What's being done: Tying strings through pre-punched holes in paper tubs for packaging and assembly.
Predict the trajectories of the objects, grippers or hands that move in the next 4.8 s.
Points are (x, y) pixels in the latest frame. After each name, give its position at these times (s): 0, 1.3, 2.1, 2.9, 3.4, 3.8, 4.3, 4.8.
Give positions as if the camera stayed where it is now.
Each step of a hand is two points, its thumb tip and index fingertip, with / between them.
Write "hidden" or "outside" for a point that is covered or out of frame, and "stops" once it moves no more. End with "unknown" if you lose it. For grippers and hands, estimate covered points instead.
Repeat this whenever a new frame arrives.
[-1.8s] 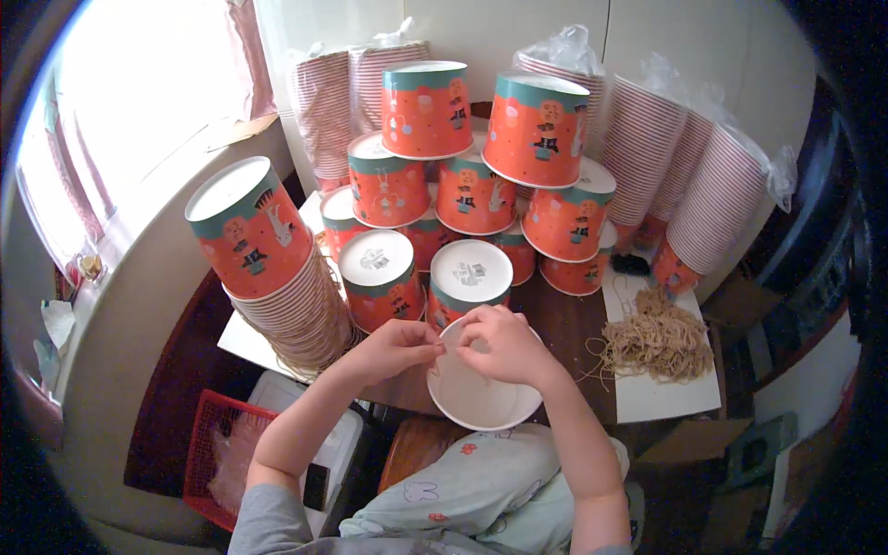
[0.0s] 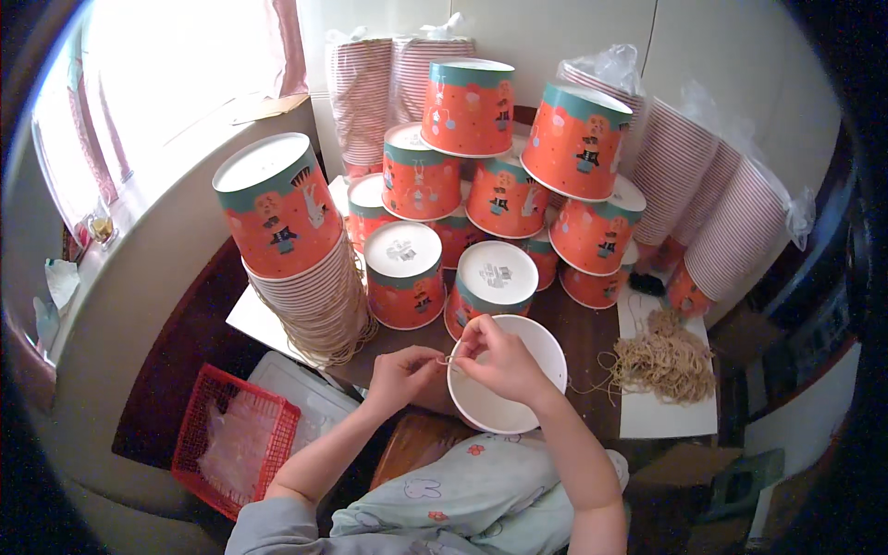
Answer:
left hand: (437, 367)/(440, 355) (446, 361)/(448, 360) (443, 357)/(447, 363) (447, 357)/(446, 354) (431, 347)/(430, 337) (448, 370)/(448, 364) (448, 354)/(447, 351) (444, 348)/(445, 340)
right hand: (457, 360)/(470, 341) (461, 360)/(468, 344) (456, 366)/(455, 356) (463, 355)/(463, 350) stops

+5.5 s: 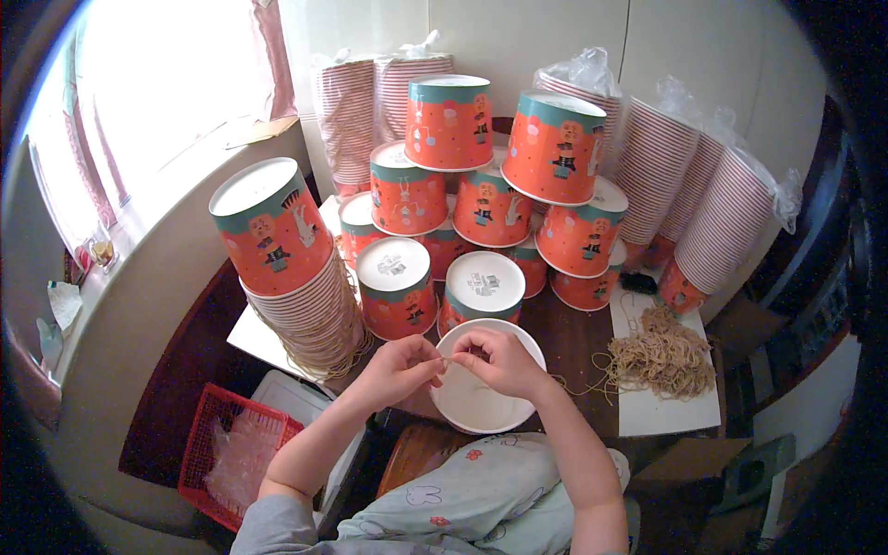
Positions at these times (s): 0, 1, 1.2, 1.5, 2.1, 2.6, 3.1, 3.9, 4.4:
piece of twine: (447, 361) (447, 360) (448, 362) (451, 360) (453, 367) (461, 366) (470, 366) (486, 345) (555, 327)
left hand: (442, 364)/(440, 362) (442, 356)/(444, 354) (440, 354)/(442, 353) (439, 358)/(440, 355) (445, 370)/(441, 361) (427, 377)/(423, 372) (425, 377)/(421, 373) (416, 370)/(417, 370) (413, 353)/(410, 347)
right hand: (458, 360)/(456, 354) (456, 362)/(458, 357) (456, 365)/(457, 361) (457, 361)/(458, 361) (453, 359)/(456, 345) (476, 337)/(486, 330) (490, 338)/(501, 332) (513, 324)/(521, 319) (634, 328)/(604, 323)

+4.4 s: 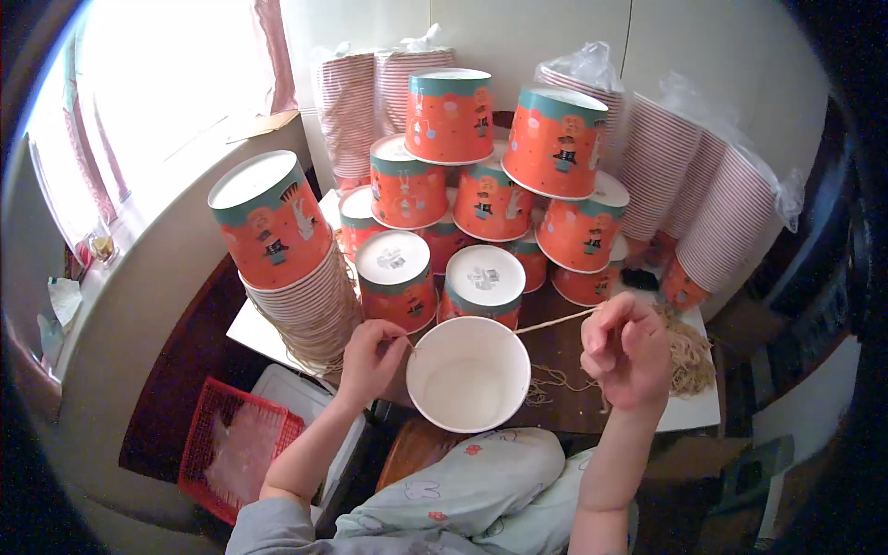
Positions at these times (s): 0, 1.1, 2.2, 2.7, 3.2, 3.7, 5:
orange paper tub: (469, 373) (492, 368) (502, 368) (499, 369) (489, 371) (478, 383) (482, 383)
piece of twine: (552, 322) (527, 354) (455, 349) (455, 357) (478, 362) (427, 391) hidden
left hand: (410, 347)/(407, 341) (439, 342)/(455, 335) (447, 364)/(448, 356) (450, 363)/(445, 355) (435, 373)/(426, 378) (419, 378)/(412, 378) (425, 377)/(416, 378)
right hand: (633, 324)/(602, 318) (575, 293)/(558, 308) (458, 354)/(456, 344) (462, 357)/(462, 353) (468, 365)/(469, 361) (436, 399)/(436, 398) unknown

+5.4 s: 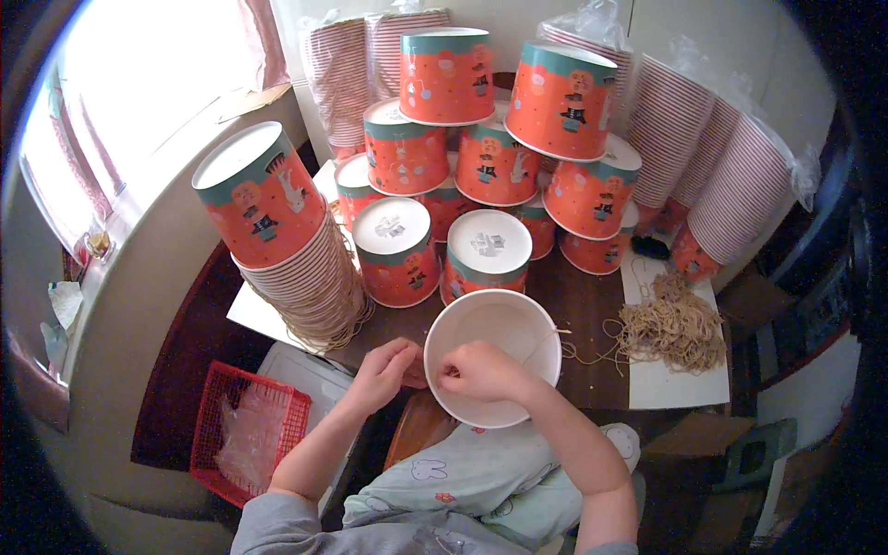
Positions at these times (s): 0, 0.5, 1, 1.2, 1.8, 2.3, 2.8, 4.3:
orange paper tub: (493, 357) (493, 357) (486, 342) stops
piece of twine: (524, 357) (527, 353) (453, 366) (449, 360) (450, 348) (449, 339) (462, 334) (431, 363)
left hand: (419, 354)/(424, 359) (437, 397)/(432, 385) (425, 386)/(427, 380) (410, 375)/(412, 374) (444, 345)/(451, 336) (447, 347)/(449, 350) (432, 351)/(430, 346) (426, 377)/(420, 362)
right hand: (445, 378)/(444, 376) (447, 381)/(446, 377) (452, 377)/(449, 370) (463, 366)/(459, 355) (473, 347)/(460, 338) (462, 353)/(459, 346) (436, 407)/(442, 397) (436, 368)/(442, 348)

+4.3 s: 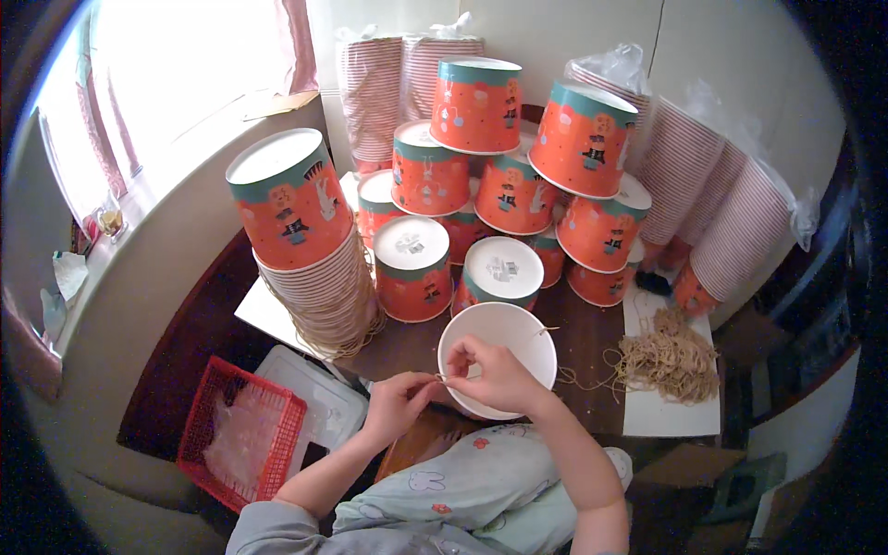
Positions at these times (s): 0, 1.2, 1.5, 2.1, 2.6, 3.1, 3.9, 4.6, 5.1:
piece of twine: (441, 377) (443, 377) (444, 381) (449, 379) (449, 374) (445, 369) (453, 363) stops
left hand: (434, 391)/(429, 377) (434, 382)/(433, 369) (437, 381)/(438, 379) (440, 378)/(446, 375) (444, 382)/(444, 375) (430, 362)/(427, 351) (445, 366)/(444, 363) stops
right hand: (448, 382)/(455, 364) (450, 380)/(456, 365) (451, 378)/(456, 368) (454, 380)/(452, 375) (458, 370)/(457, 365) (461, 373)/(459, 367) (460, 366)/(459, 363) stops

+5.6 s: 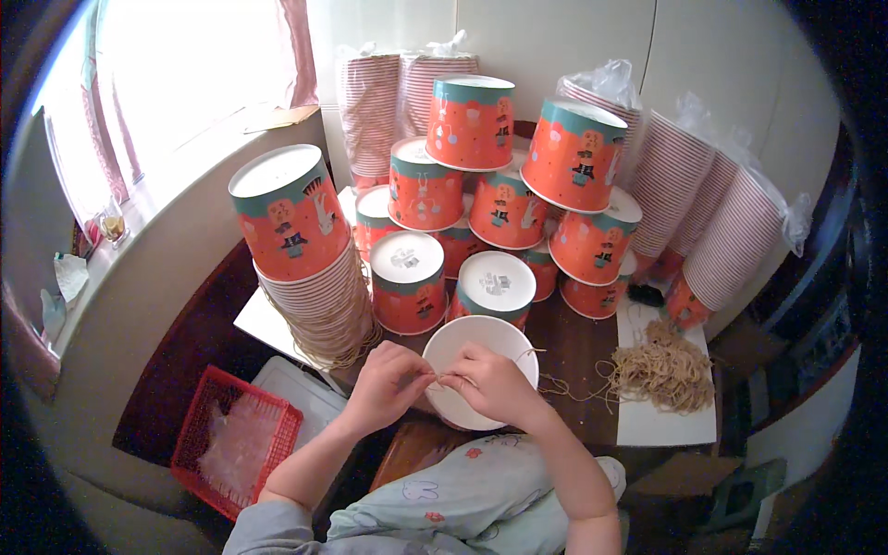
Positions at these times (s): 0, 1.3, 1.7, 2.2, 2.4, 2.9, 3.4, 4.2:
orange paper tub: (480, 372) (482, 370) (487, 372) (473, 396) (422, 323) (276, 132) (290, 200) (289, 212)
piece of twine: (437, 376) (465, 361) (469, 363) (447, 414) (370, 470) (270, 261) (290, 314) hidden
left hand: (430, 381)/(426, 373) (428, 389)/(425, 380) (427, 385)/(426, 381) (422, 395)/(419, 405) (355, 346)/(356, 346) (222, 177)/(217, 178) (237, 226)/(238, 198) (292, 198)/(289, 166)
right hand: (446, 382)/(447, 370) (503, 333)/(497, 348) (505, 341)/(499, 350) (440, 454)/(437, 452) (406, 492)/(401, 490) (303, 290)/(293, 272) (321, 339)/(307, 316) unknown

